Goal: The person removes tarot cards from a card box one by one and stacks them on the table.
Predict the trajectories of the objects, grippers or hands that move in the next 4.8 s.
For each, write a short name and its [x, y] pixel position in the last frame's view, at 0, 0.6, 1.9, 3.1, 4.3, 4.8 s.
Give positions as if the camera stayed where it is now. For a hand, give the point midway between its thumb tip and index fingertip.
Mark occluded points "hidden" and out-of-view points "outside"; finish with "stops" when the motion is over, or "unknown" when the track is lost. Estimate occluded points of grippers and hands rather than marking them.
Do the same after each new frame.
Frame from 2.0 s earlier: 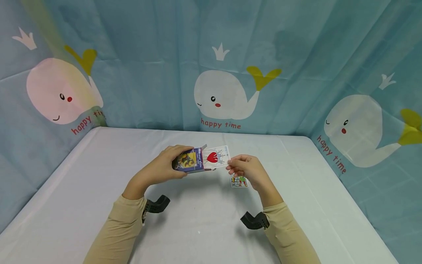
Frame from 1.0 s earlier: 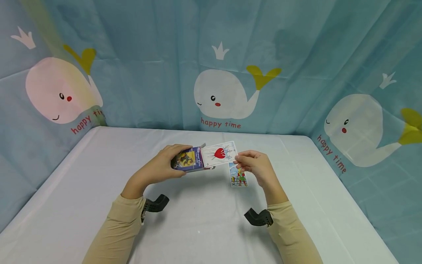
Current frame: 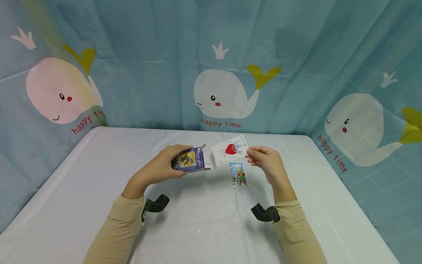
white tarot card with red heart: [230, 150] [236, 151] [239, 159] [239, 170] stops
right hand: [244, 151] [250, 150] [250, 153] [242, 159] [239, 161] [238, 162]

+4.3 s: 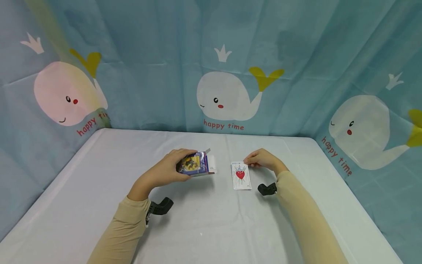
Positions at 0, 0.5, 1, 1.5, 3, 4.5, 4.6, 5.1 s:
right hand: [241, 164] [240, 164] [240, 166] [240, 164] [218, 161] [210, 168] [211, 168] [218, 164]

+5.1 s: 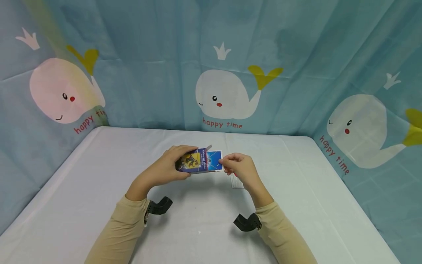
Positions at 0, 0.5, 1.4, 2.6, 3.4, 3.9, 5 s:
blue illustrated tarot card: [213, 161] [212, 159] [214, 154] [226, 148] [233, 146] [236, 146] [240, 159]
right hand: [217, 162] [216, 164] [224, 159] [238, 150] [245, 146] [249, 144] [249, 151]

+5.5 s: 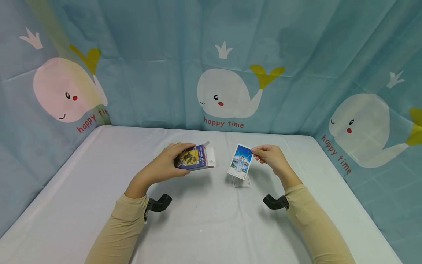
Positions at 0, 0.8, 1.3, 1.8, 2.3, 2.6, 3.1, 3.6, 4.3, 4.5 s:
blue illustrated tarot card: [241, 162] [242, 166] [242, 167] [241, 171] [241, 173] stops
right hand: [249, 151] [246, 154] [244, 155] [242, 160] [241, 163] [241, 163] [241, 164] [241, 163] [241, 158] [240, 155]

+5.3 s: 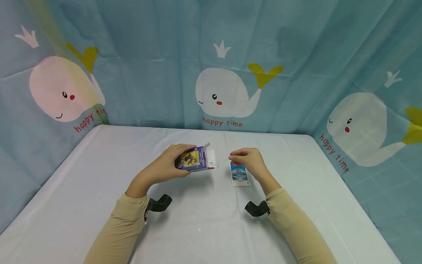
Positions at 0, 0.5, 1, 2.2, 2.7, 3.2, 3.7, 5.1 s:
right hand: [226, 156] [220, 157] [215, 160] [209, 162] [209, 163] [212, 162] [217, 159] [226, 155]

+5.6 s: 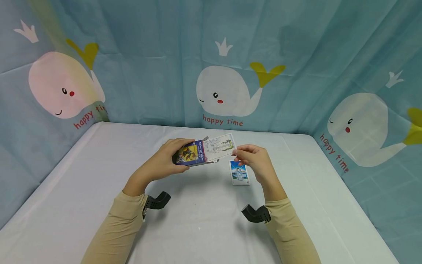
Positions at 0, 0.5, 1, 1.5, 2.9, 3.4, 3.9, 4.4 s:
white tarot card with sketched figure: [220, 147] [223, 143] [230, 140] [238, 138] [242, 158] [243, 164] [241, 168] [240, 170]
right hand: [230, 151] [236, 147] [245, 143] [253, 141] [252, 147] [248, 151] [244, 155] [241, 158]

